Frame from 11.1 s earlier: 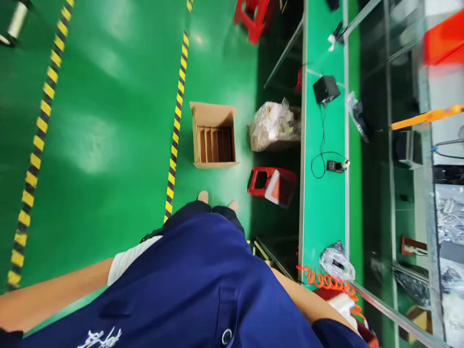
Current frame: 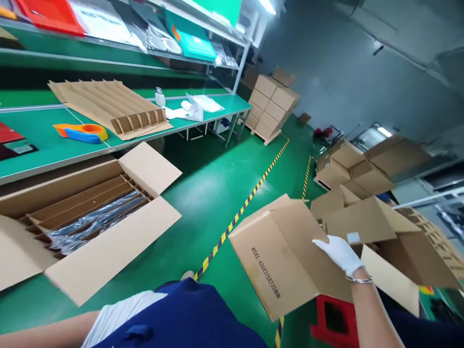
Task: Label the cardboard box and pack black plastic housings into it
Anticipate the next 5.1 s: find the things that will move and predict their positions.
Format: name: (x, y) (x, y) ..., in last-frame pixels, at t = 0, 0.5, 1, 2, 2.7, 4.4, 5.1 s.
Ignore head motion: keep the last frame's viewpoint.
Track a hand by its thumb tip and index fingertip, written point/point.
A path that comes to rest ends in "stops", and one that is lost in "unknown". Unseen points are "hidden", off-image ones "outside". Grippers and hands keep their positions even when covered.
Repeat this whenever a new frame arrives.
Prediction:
open cardboard box with dividers: hidden (277, 162) (273, 99) hidden (248, 87) (242, 82) (242, 82)
pair of white work gloves: hidden hidden hidden hidden hidden (227, 116) (183, 111)

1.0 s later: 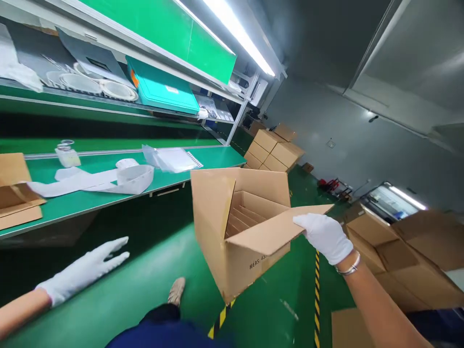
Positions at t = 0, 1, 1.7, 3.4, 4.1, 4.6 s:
open cardboard box with dividers: (243, 227) hidden (236, 144) (227, 139) stops
long white strip of labels: (105, 180) (105, 180) (105, 180) (105, 180) (105, 180) (116, 179)
pair of white work gloves: hidden hidden hidden (158, 204) (39, 193) (51, 182)
right hand: (306, 224)/(293, 221) (273, 132)/(271, 130) (252, 143)/(252, 144) (164, 189)/(160, 201) (100, 191)/(94, 194) (114, 189)/(117, 185)

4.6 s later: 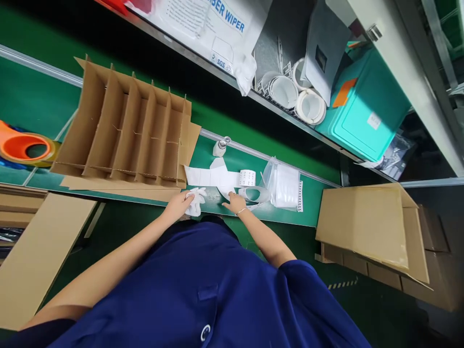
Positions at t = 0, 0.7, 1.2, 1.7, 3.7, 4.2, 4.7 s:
long white strip of labels: (232, 184) (243, 189) (253, 188) (261, 196) (257, 177) (260, 185) (263, 184)
large white printed label: hidden hidden hidden hidden (253, 140) (258, 151) (264, 149)
pair of white work gloves: (194, 201) (205, 172) stops
left hand: (194, 196)/(194, 201) (231, 178)/(230, 192) (253, 172)/(249, 166) (266, 186)/(255, 186) (266, 159)/(263, 157) (274, 168)/(271, 159) (275, 167)/(268, 169)
right hand: (224, 204)/(228, 197) (259, 202)/(257, 205) (270, 195)/(272, 180) (274, 187)/(274, 194) (276, 175)/(274, 173) (283, 173)/(284, 168) (281, 169)/(278, 168)

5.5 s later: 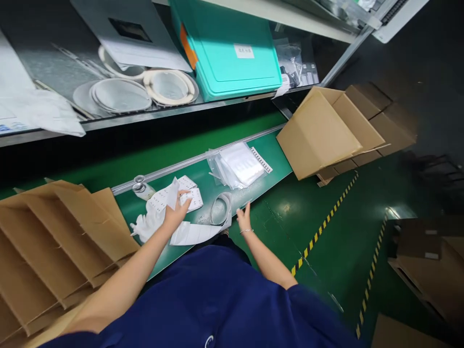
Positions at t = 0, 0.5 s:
large white printed label: (172, 194) (212, 214)
left hand: (190, 198)/(188, 193) (224, 222)/(223, 218)
right hand: (236, 206)/(245, 198) (279, 206)/(275, 206)

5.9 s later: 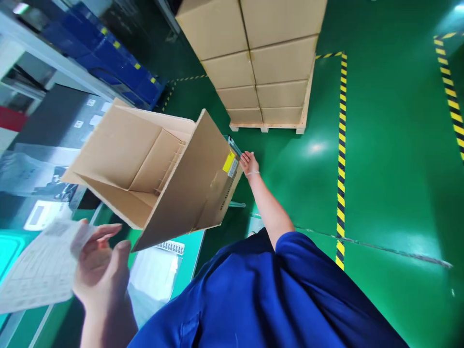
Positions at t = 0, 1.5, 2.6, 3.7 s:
large white printed label: hidden (218, 196) (146, 200) (156, 171)

